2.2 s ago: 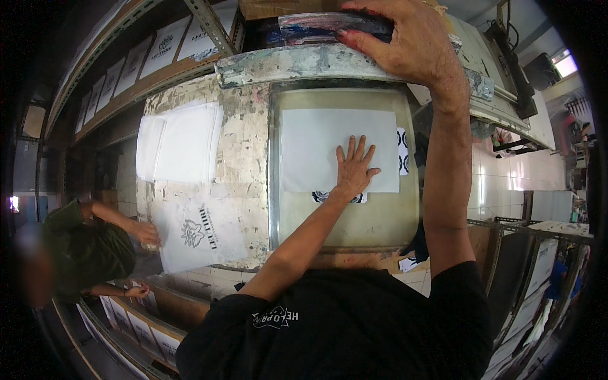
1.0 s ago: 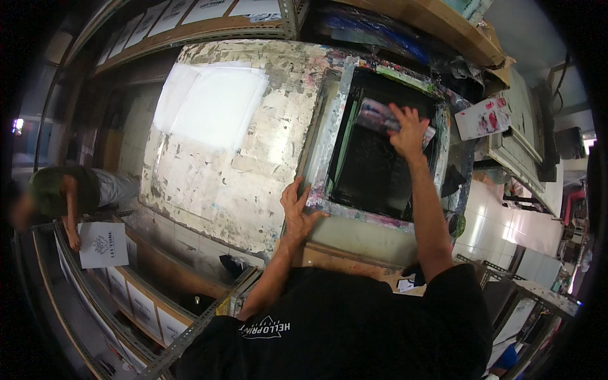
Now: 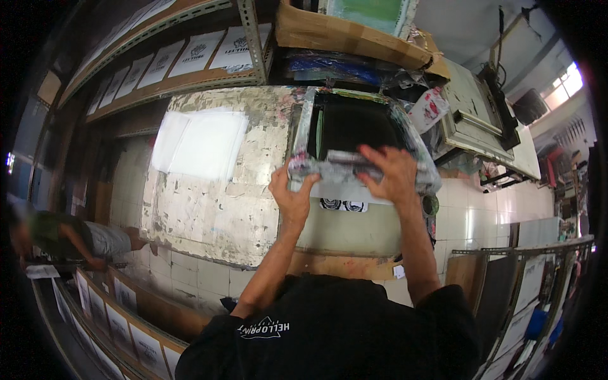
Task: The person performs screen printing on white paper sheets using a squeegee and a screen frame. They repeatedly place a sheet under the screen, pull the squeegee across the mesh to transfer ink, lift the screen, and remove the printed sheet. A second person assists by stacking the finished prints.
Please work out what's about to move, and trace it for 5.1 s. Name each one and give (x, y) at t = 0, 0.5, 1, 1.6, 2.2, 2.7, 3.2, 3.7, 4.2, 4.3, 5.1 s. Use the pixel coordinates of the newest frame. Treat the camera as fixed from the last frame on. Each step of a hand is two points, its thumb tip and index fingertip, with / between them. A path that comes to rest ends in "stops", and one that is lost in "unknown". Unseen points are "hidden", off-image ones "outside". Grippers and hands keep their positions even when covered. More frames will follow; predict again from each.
ink-stained screen printing frame: (359, 142) (361, 84) (365, 84) (362, 87) (352, 83) (354, 90) (353, 92) (350, 87) stops
ink-stained squeegee: (366, 160) (368, 60) (367, 53) (380, 54) (367, 62) (378, 67) (383, 71) (376, 65) stops
stack of blank white sheets: (209, 144) (209, 144) (209, 144) (209, 144) (209, 144) (209, 144) (212, 136) (221, 123) (249, 153) stops
white paper sheet: (347, 192) (346, 165) (252, 180) (213, 197) (213, 197) (213, 197) (213, 197) (213, 197) hidden hidden hidden
white paper sheet: hidden hidden hidden hidden hidden hidden hidden hidden (208, 147) (207, 148) (259, 148)
left hand: (317, 178)/(292, 159) (299, 189)/(295, 188) (206, 214)/(205, 214) (452, 299)/(467, 250) (423, 323)/(431, 306) (287, 142)/(289, 129) (232, 164)/(217, 148) (222, 149)/(213, 140) (216, 172)/(207, 169) (207, 168)/(201, 167) (277, 166)/(275, 164)
right hand: (360, 177)/(363, 149) (365, 68)/(373, 50) (366, 59)/(373, 42) (383, 63)/(385, 46) (375, 72)/(379, 51) (386, 77)/(385, 54) (395, 82)/(388, 56) (383, 76)/(382, 52) (385, 76)/(385, 51) (384, 76)/(384, 52) (380, 72)/(384, 51)

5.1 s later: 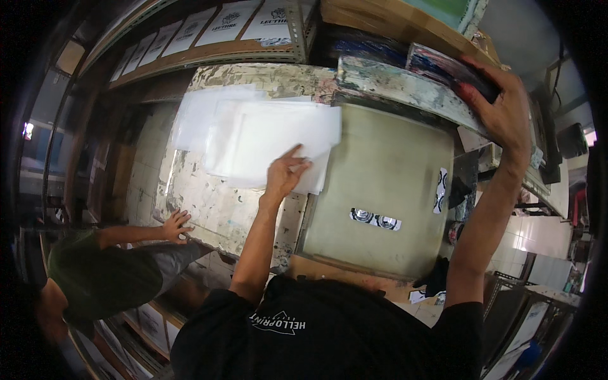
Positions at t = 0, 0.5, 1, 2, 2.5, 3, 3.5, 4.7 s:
ink-stained screen printing frame: (418, 90) (437, 92) (437, 92) (399, 163) (391, 162) (390, 163) (402, 157) (411, 94)
ink-stained squeegee: (451, 72) (444, 62) (446, 60) (398, 197) (393, 166) (401, 104) (403, 201) (447, 77)
white paper sheet: (290, 138) (405, 169) (412, 177) hidden hidden hidden hidden (241, 172)
left hand: (308, 162)/(306, 157) (402, 183)/(404, 159) (412, 201)/(414, 173) (338, 225)/(319, 189) (332, 230)/(322, 208) (335, 230)/(323, 208) (336, 214)/(320, 193) (184, 198)/(179, 202)
right hand: (457, 86)/(464, 58) (450, 76)/(461, 57) (448, 70)/(456, 54) (398, 202)/(396, 181) (392, 177)/(389, 151) (403, 109)/(397, 93) (401, 211)/(401, 187) (449, 96)/(457, 63)

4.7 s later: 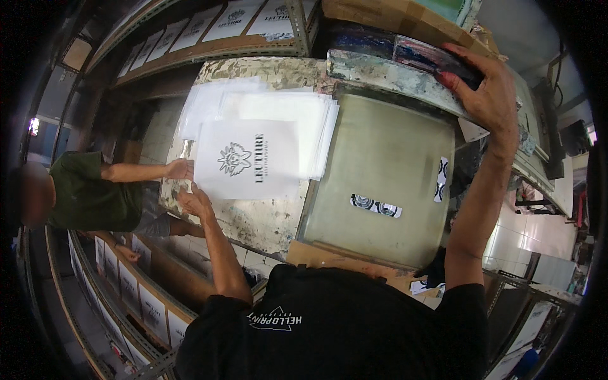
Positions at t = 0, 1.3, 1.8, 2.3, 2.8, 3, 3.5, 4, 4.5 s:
ink-stained screen printing frame: (404, 76) (430, 89) (427, 90) (399, 140) (394, 150) stops
ink-stained squeegee: (437, 60) (434, 59) (432, 61) (402, 172) (401, 90) (403, 117) (387, 191) (401, 137) (407, 122)
white paper sheet: (246, 160) (183, 257) (183, 257) hidden hidden hidden hidden hidden hidden
left hand: (190, 184)/(185, 189) (398, 187)/(407, 169) (401, 200)/(410, 181) (343, 211)/(323, 175) (342, 219)/(326, 186) (343, 218)/(325, 185) (344, 214)/(326, 182) (341, 218)/(327, 188) (343, 217)/(326, 187)
right hand: (440, 77)/(446, 47) (439, 74)/(449, 50) (437, 76)/(446, 53) (405, 180)/(406, 162) (400, 93)/(399, 83) (399, 119)/(397, 109) (392, 197)/(384, 175) (398, 148)/(398, 120) (406, 127)/(401, 111)

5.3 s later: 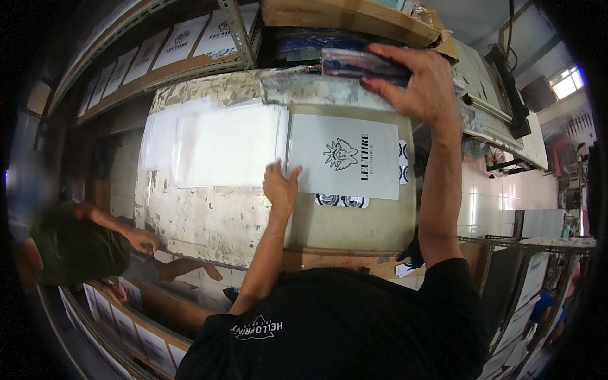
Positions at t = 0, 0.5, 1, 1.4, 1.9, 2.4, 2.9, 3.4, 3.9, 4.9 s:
ink-stained screen printing frame: (361, 87) (351, 66) (341, 68) (342, 64) (346, 65) (367, 66) (362, 73) (351, 138) (347, 145) (353, 132)
ink-stained squeegee: (369, 65) (369, 43) (374, 44) (373, 41) (368, 40) (368, 39) (367, 45) (356, 174) (354, 137) (364, 180)
white paper sheet: (345, 157) (319, 151) (202, 184) (170, 227) (170, 227) (170, 227) hidden hidden hidden hidden
white paper sheet: hidden hidden hidden (231, 145) (294, 161) (345, 153) (346, 156) hidden hidden hidden
left hand: (292, 167)/(278, 160) (262, 163)/(263, 165) (166, 198)/(161, 205) (265, 169)/(259, 167) (325, 182)/(323, 162) (372, 182)/(374, 161) (373, 184)/(376, 159) (310, 213)/(285, 179) (309, 219)/(290, 196) (306, 198)/(280, 177)
right hand: (372, 86)/(374, 49) (371, 57)/(379, 28) (376, 60)/(378, 29) (377, 56)/(380, 26) (376, 55)/(377, 23) (373, 50)/(382, 25) (375, 60)/(388, 33) (355, 180)/(349, 161) (355, 147)/(348, 122) (357, 193)/(352, 167)

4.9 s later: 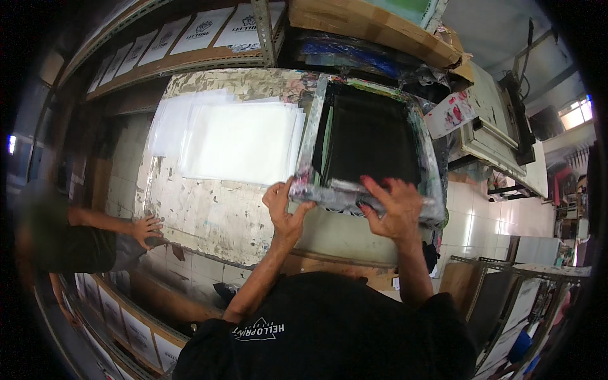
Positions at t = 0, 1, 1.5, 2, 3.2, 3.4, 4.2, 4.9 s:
ink-stained screen printing frame: (369, 142) (375, 70) (375, 76) (369, 69) (391, 77) (385, 94) (361, 152) (361, 154)
ink-stained squeegee: (375, 191) (401, 49) (405, 56) (402, 48) (400, 51) (395, 70) (361, 176) (373, 121)
white paper sheet: hidden (300, 152) (200, 178) (161, 219) (161, 219) (161, 219) hidden hidden
white paper sheet: hidden hidden hidden (243, 141) (355, 166) stops
left hand: (314, 204)/(290, 179) (239, 167)/(239, 166) (189, 175)/(177, 175) (264, 155)/(261, 155) (369, 203)/(376, 185) (371, 191)/(367, 156) (314, 224)/(297, 198) (315, 223)/(297, 196)
right hand: (367, 204)/(366, 177) (410, 64)/(412, 36) (409, 68)/(417, 43) (405, 60)/(413, 37) (403, 62)/(415, 42) (400, 86)/(408, 54) (359, 186)/(356, 160) (372, 125)/(366, 110)

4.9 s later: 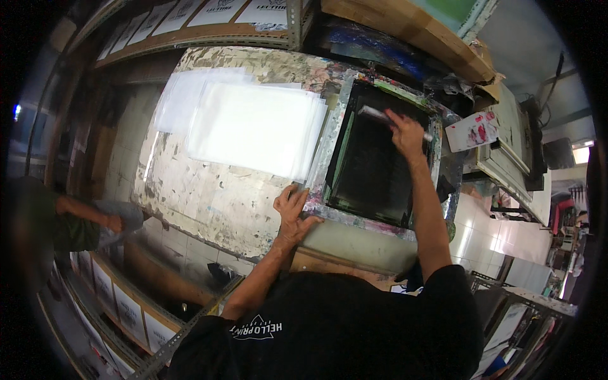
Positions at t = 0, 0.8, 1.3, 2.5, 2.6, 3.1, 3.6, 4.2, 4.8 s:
ink-stained screen printing frame: (378, 156) (417, 108) (422, 81) (410, 80) (412, 81) (424, 86) (429, 92) (384, 156) (375, 156)
ink-stained squeegee: (394, 123) (434, 94) (448, 66) (448, 66) (449, 67) (442, 65) (446, 71) (374, 198) (393, 118)
white paper sheet: (377, 171) (377, 171) (365, 163) (148, 228) (148, 228) (148, 228) (148, 228) hidden hidden
white paper sheet: hidden hidden hidden (255, 129) (269, 131) (364, 156) (368, 167) hidden hidden
left hand: (323, 221)/(307, 191) (315, 170)/(303, 155) (295, 158)/(295, 160) (274, 144)/(273, 144) (311, 161)/(310, 158) (372, 188)/(381, 174) (376, 210)/(387, 194) (325, 220)/(305, 182) (322, 223)/(308, 191)
right hand: (392, 126)/(388, 110) (435, 117)/(447, 81) (448, 82)/(459, 55) (448, 82)/(458, 59) (449, 82)/(460, 58) (445, 81)/(456, 58) (447, 86)/(460, 61) (370, 199)/(370, 178) (389, 126)/(392, 103)

